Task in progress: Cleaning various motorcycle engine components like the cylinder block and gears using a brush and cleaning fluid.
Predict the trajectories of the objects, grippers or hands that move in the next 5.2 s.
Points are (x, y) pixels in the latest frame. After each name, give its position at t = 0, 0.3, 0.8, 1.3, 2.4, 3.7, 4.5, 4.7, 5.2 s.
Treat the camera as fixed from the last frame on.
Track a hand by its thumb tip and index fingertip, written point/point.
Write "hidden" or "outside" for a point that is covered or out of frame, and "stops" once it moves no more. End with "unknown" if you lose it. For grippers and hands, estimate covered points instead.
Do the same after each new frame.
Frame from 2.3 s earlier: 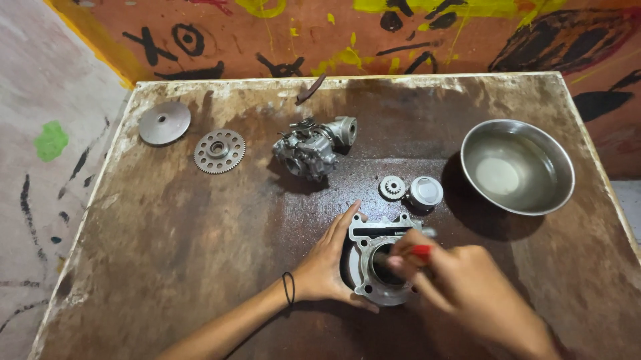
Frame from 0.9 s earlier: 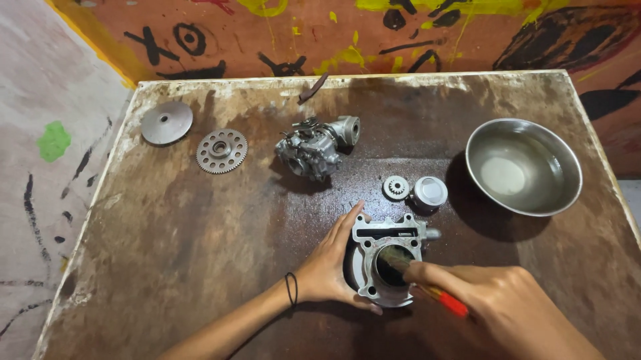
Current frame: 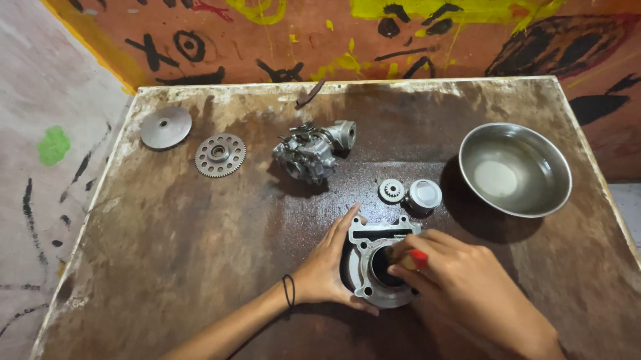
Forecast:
wooden paintbrush with red-tipped handle: (407, 262) (404, 273) (423, 260) (431, 254) (434, 251) (391, 261) (388, 277) (399, 289) (409, 283)
right hand: (397, 275)/(398, 254) (396, 287)/(403, 265) (401, 272)/(429, 248) (418, 240)/(432, 249) (428, 234)/(431, 247) (372, 266)/(382, 275) (404, 283)/(415, 303) (387, 330)/(424, 313) (389, 302)/(433, 313)

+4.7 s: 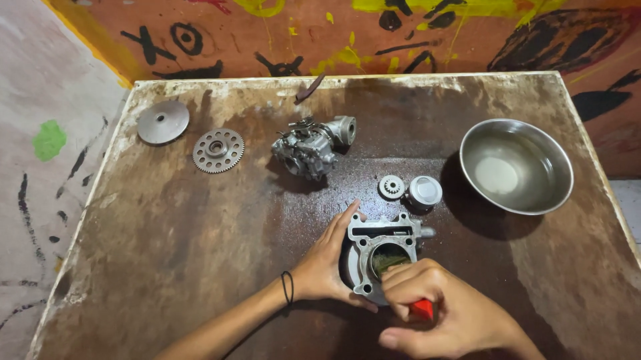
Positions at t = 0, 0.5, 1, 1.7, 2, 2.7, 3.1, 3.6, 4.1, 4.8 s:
wooden paintbrush with red-tipped handle: (403, 284) (413, 279) (424, 276) (423, 282) (402, 281) (408, 277) (400, 271) (396, 278) (397, 267) (405, 274)
right hand: (390, 326)/(427, 309) (392, 298)/(436, 309) (407, 291)/(443, 303) (421, 312)/(461, 314) (380, 292)/(421, 300) (392, 297)/(433, 300) (377, 284)/(414, 289) (380, 289)/(411, 296) (382, 278)/(416, 281) (388, 287)/(426, 293)

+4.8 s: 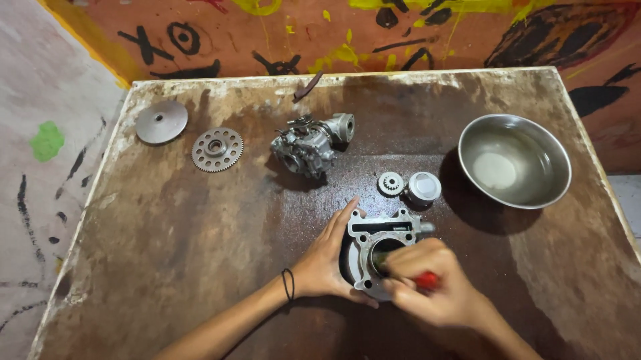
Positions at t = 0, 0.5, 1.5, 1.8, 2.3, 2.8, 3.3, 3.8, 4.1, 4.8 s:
wooden paintbrush with red-tipped handle: (405, 270) (399, 262) (403, 271) (428, 274) (416, 274) (424, 275) (418, 274) (408, 274) (410, 274) (402, 263)
right hand: (387, 284)/(425, 289) (380, 271)/(417, 275) (390, 286)/(430, 292) (416, 296)/(456, 304) (397, 290)/(434, 300) (408, 297)/(446, 304) (401, 291)/(441, 300) (391, 290)/(431, 296) (397, 292)/(434, 300) (387, 272)/(422, 276)

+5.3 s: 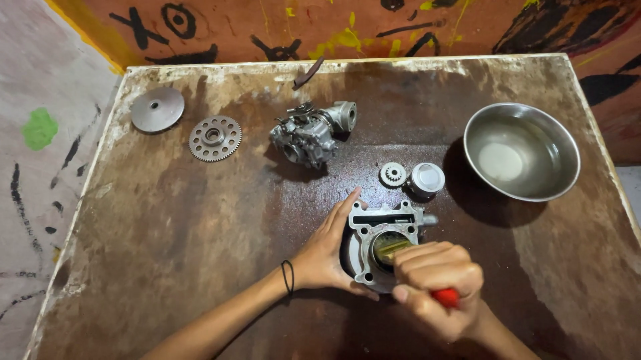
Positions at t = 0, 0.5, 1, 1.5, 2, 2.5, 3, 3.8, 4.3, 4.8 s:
wooden paintbrush with red-tipped handle: (416, 272) (415, 273) (400, 262) (399, 267) (407, 272) (404, 272) (398, 274) (394, 268) (397, 262) (398, 243)
right hand: (401, 290)/(440, 302) (395, 285)/(433, 297) (382, 270)/(420, 279) (379, 273)/(416, 279) (393, 293)/(436, 302) (390, 295)/(427, 304) (380, 288)/(411, 296) (373, 274)/(405, 285) (378, 271)/(388, 274) (391, 247)/(385, 242)

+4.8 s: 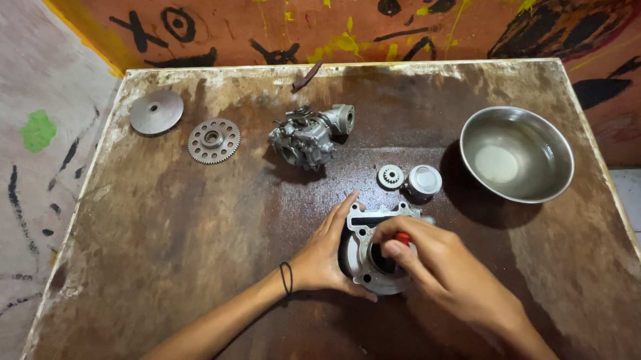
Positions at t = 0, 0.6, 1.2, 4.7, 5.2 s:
wooden paintbrush with red-tipped handle: (396, 244) (410, 241) (428, 235) (423, 231) (409, 235)
right hand: (389, 247)/(383, 243) (410, 230)/(403, 234) (439, 221)/(419, 225) (428, 238)/(415, 227) (411, 240)/(406, 230)

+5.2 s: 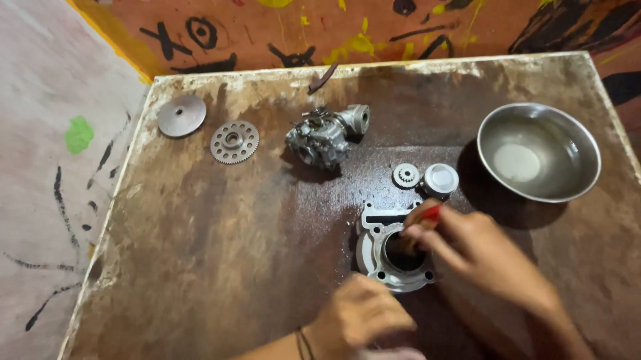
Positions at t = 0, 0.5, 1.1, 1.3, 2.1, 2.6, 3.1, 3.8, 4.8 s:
wooden paintbrush with red-tipped handle: (419, 229) (412, 242) (427, 248) (404, 252) (450, 243) (450, 213) (428, 207) (376, 243) (405, 226)
left hand: (415, 355)/(412, 329) (394, 306)/(374, 204) (391, 305)/(364, 201) (390, 305)/(364, 202) (390, 306)/(358, 199) (389, 305)/(358, 200) (388, 305)/(356, 195) (382, 297)/(366, 204) (385, 307)/(355, 196)
right hand: (420, 234)/(416, 225) (409, 253)/(399, 238) (421, 253)/(412, 237) (404, 261)/(402, 245) (448, 250)/(449, 231) (457, 225)/(451, 209) (410, 222)/(409, 205) (378, 254)/(371, 229) (396, 230)/(400, 223)

